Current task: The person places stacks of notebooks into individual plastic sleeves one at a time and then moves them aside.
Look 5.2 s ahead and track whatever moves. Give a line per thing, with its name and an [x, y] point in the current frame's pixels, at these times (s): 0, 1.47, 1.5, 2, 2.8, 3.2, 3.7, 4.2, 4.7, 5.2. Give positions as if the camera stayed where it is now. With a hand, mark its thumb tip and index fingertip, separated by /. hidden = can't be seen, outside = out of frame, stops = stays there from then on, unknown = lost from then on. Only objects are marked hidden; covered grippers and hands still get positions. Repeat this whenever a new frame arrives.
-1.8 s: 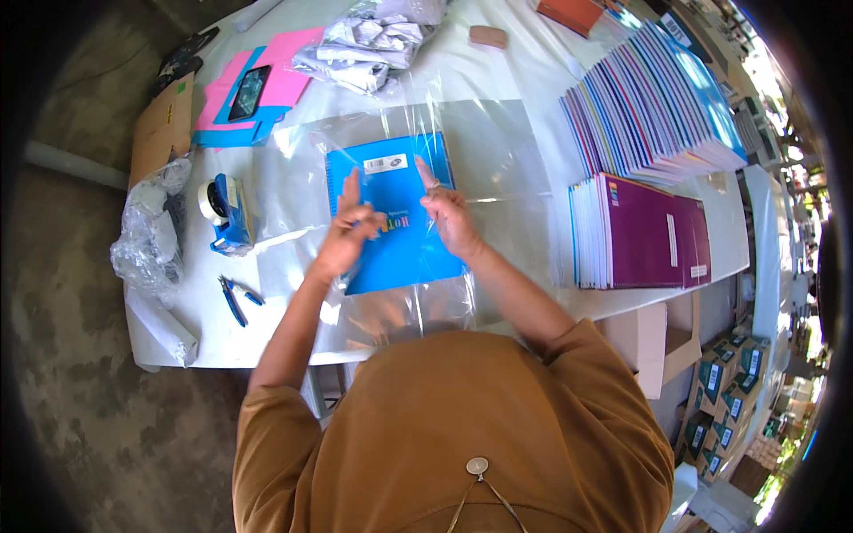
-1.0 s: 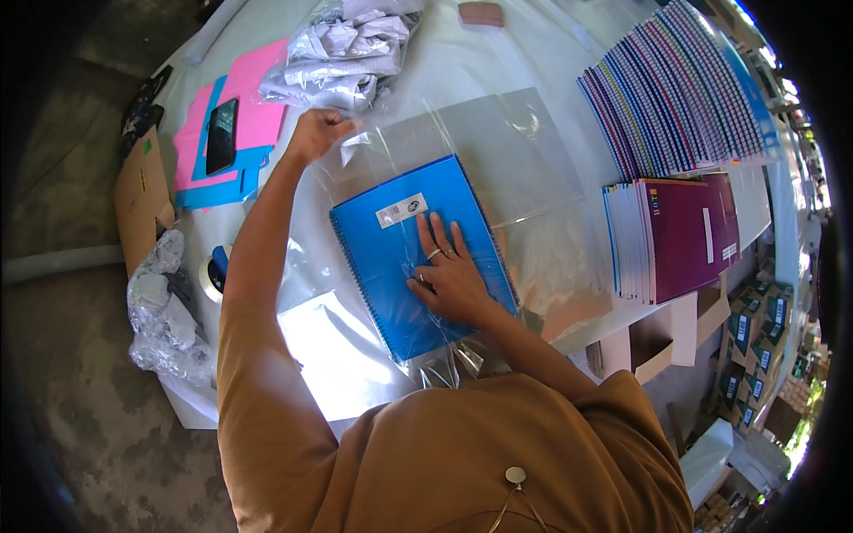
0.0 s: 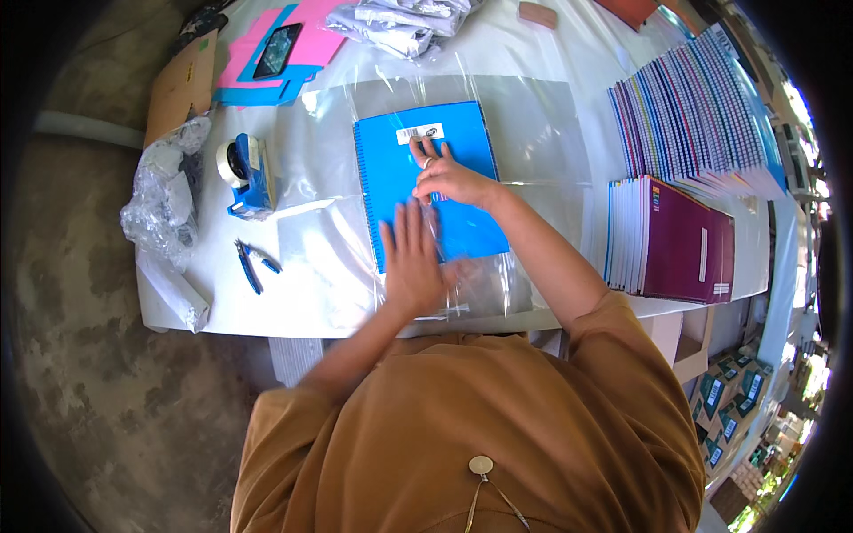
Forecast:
stack of spiral notebooks with blue and purple covers: [429, 185] [429, 185] [429, 185] [425, 187] [456, 193] [460, 190] [467, 195] [448, 182] [459, 186] [456, 183]
clear plastic sheet: [432, 197] [435, 195] [435, 195] [425, 193] [455, 195] [460, 191] [469, 186] [447, 174] [457, 176] [454, 169]
left hand: [455, 252]/[426, 209] [260, 174]/[269, 174] [304, 166]/[313, 167] [352, 149]/[325, 166] [363, 188]/[336, 150] [441, 214]/[418, 182] [408, 249]/[283, 178] [385, 206]/[356, 173] [516, 235]/[467, 150] outside
right hand: [416, 199]/[428, 208] [423, 209]/[407, 151] [422, 210]/[406, 151] [417, 183]/[432, 127] [517, 156]/[569, 117] [532, 138]/[567, 112] [497, 257]/[554, 222] [443, 192]/[446, 133] [516, 197]/[543, 164] [456, 211]/[442, 184]

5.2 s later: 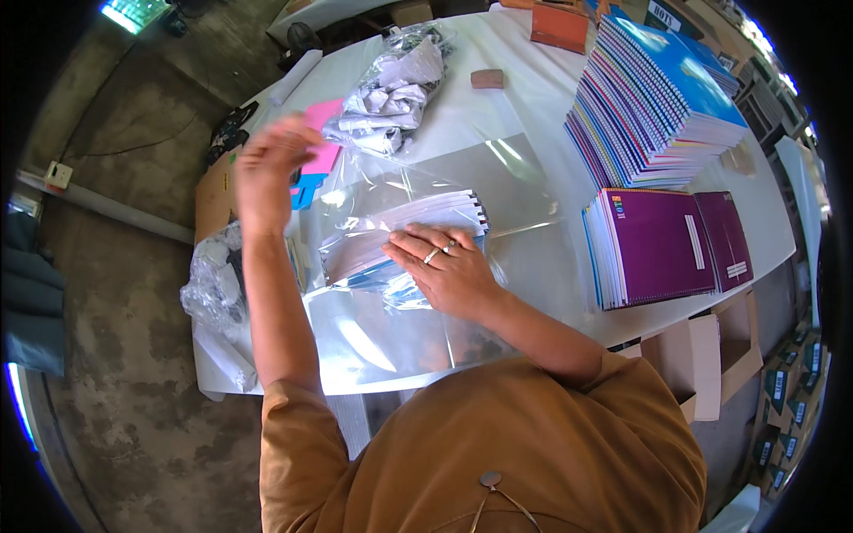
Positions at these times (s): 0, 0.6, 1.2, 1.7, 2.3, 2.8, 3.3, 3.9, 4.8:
stack of spiral notebooks with blue and purple covers: [407, 247] [401, 247] [405, 245] [403, 249] [407, 248] [392, 254] [419, 260] [415, 247] [437, 226]
clear plastic sheet: [403, 237] [403, 249] [415, 248] [415, 252] [412, 252] [395, 251] [421, 243] [417, 239] [429, 222]
left hand: [295, 137]/[308, 127] [409, 295]/[414, 304] [274, 271]/[283, 282] [249, 302]/[262, 304] [418, 288]/[429, 312] [357, 311]/[388, 276] [333, 210]/[320, 223] [358, 275]/[332, 252] [375, 230]/[341, 193]
right hand: [410, 267]/[391, 249] [425, 255]/[421, 255] [434, 252]/[435, 261] [429, 255]/[433, 267] [417, 287]/[383, 219] [451, 249]/[451, 168] [466, 134]/[480, 147] [389, 276]/[390, 222] [416, 268]/[406, 237]

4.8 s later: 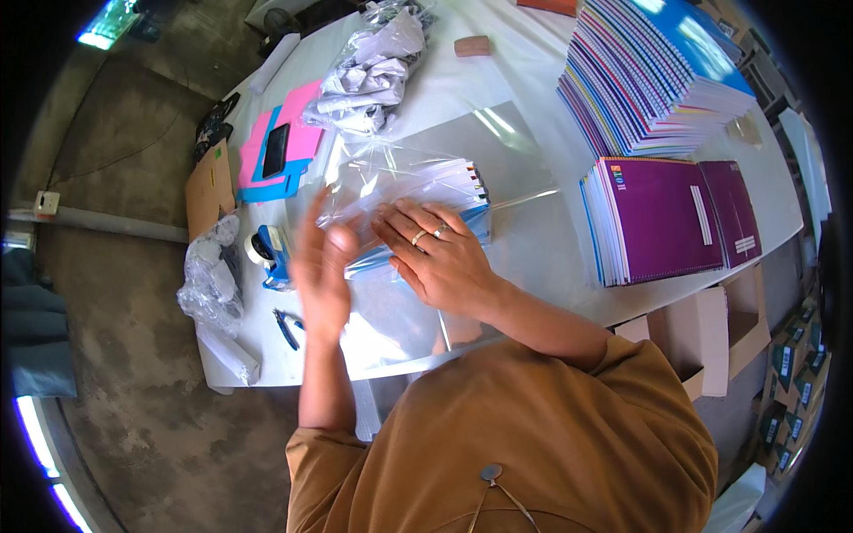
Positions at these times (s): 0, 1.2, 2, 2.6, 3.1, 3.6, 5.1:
stack of spiral notebooks with blue and purple covers: [407, 217] [397, 226] [428, 214] [408, 223] [418, 265] [531, 239] [661, 219]
clear plastic sheet: [404, 209] [407, 221] [445, 206] [417, 217] [421, 263] [520, 239] [661, 219]
left hand: [337, 231]/[305, 189] [410, 269]/[413, 281] [267, 281]/[277, 280] [409, 271]/[422, 307] [378, 299]/[400, 302] [481, 273]/[504, 260] [668, 44]/[626, 46]
right hand: [393, 260]/[379, 228] [413, 240]/[408, 239] [436, 228]/[435, 241] [415, 243]/[422, 251] [451, 281]/[414, 241] [651, 322]/[686, 308] [731, 104]/[737, 88]

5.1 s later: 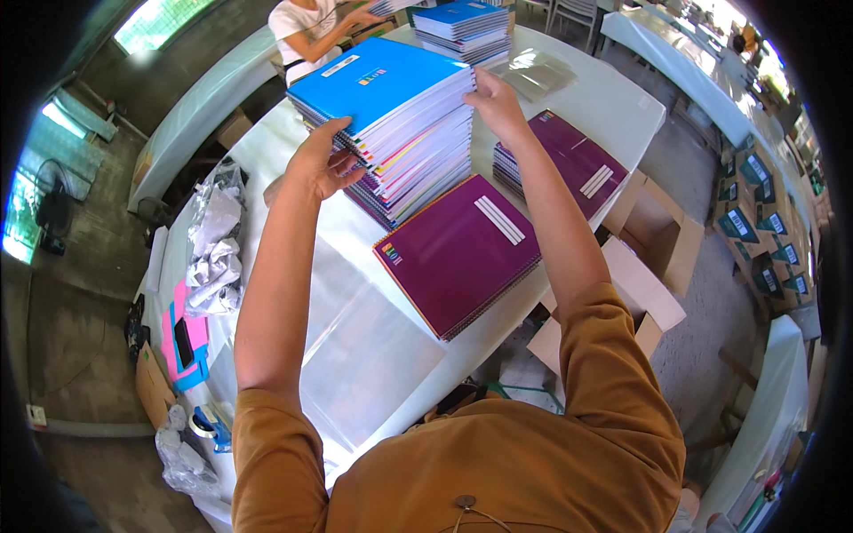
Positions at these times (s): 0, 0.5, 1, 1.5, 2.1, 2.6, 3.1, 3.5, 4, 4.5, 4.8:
stack of spiral notebooks with blue cover: [384, 91] [378, 91] [380, 93] [336, 226] [333, 417] [297, 381] [282, 382] stops
left hand: [350, 117]/[339, 140] [320, 90]/[337, 129] [322, 107]/[333, 135] [283, 304]/[300, 281] [319, 437]/[306, 421] [314, 435]/[304, 419] [288, 416]/[298, 427] [256, 434]/[252, 440] [252, 428]/[247, 432] [244, 429]/[243, 434] [258, 429]/[251, 436]
right hand: [467, 94]/[470, 70] [462, 82]/[458, 78] [463, 74]/[459, 79] [402, 220]/[392, 203] [351, 382]/[342, 371] [345, 403]/[339, 371] [314, 385]/[336, 378] [388, 313]/[388, 299] [385, 310]/[389, 289] [390, 300]/[395, 276] [395, 285]/[409, 282]

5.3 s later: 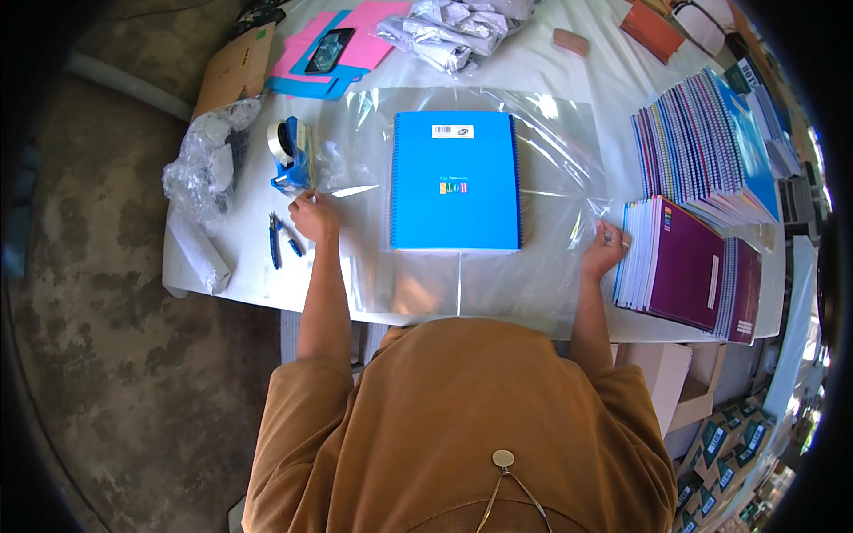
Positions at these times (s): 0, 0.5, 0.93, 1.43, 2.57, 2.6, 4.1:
left hand: [327, 191]/[320, 192] [331, 177]/[329, 188] [351, 194]/[348, 206] [445, 194]/[445, 195] [445, 164]/[434, 136] unknown
right hand: [603, 224]/[606, 222] [603, 216]/[607, 219] [592, 194]/[589, 197] [501, 176]/[504, 191] [461, 179]/[465, 200] [457, 182]/[463, 203] [450, 211]/[435, 162]

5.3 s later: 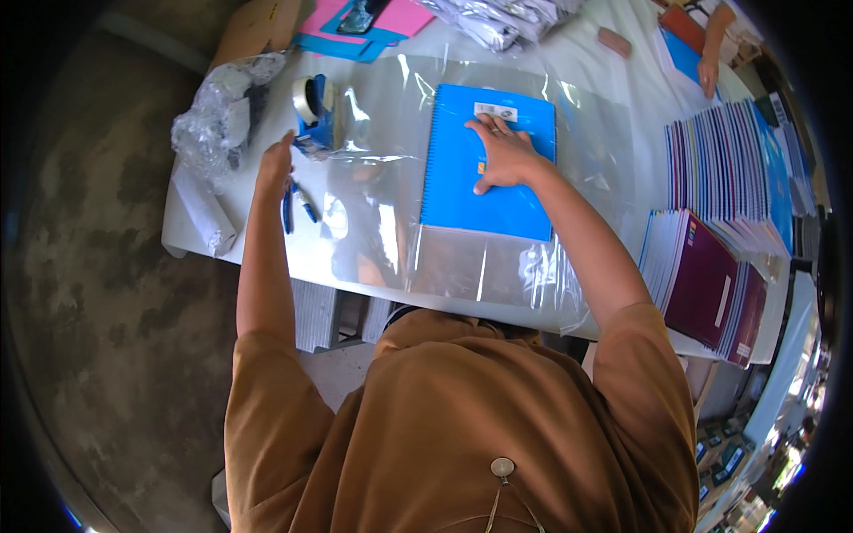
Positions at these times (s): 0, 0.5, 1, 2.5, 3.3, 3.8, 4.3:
stack of spiral notebooks with blue cover: [489, 161] [489, 161] [489, 161] [524, 154] [538, 156] [520, 155] [528, 153]
clear plastic sheet: [488, 184] [485, 181] [495, 178] [525, 162] [544, 163] [547, 152] [533, 156]
left hand: [297, 129]/[292, 142] [303, 126]/[312, 132] [390, 109]/[398, 123] [440, 138]/[416, 101] [568, 210]/[514, 100] [523, 2]/outside [516, 185]/[538, 185]
right hand: [485, 190]/[473, 124] [484, 194]/[472, 125] [484, 194]/[480, 123] [574, 165]/[614, 135] [521, 188]/[551, 141] [530, 182]/[518, 147] [567, 177]/[586, 183]

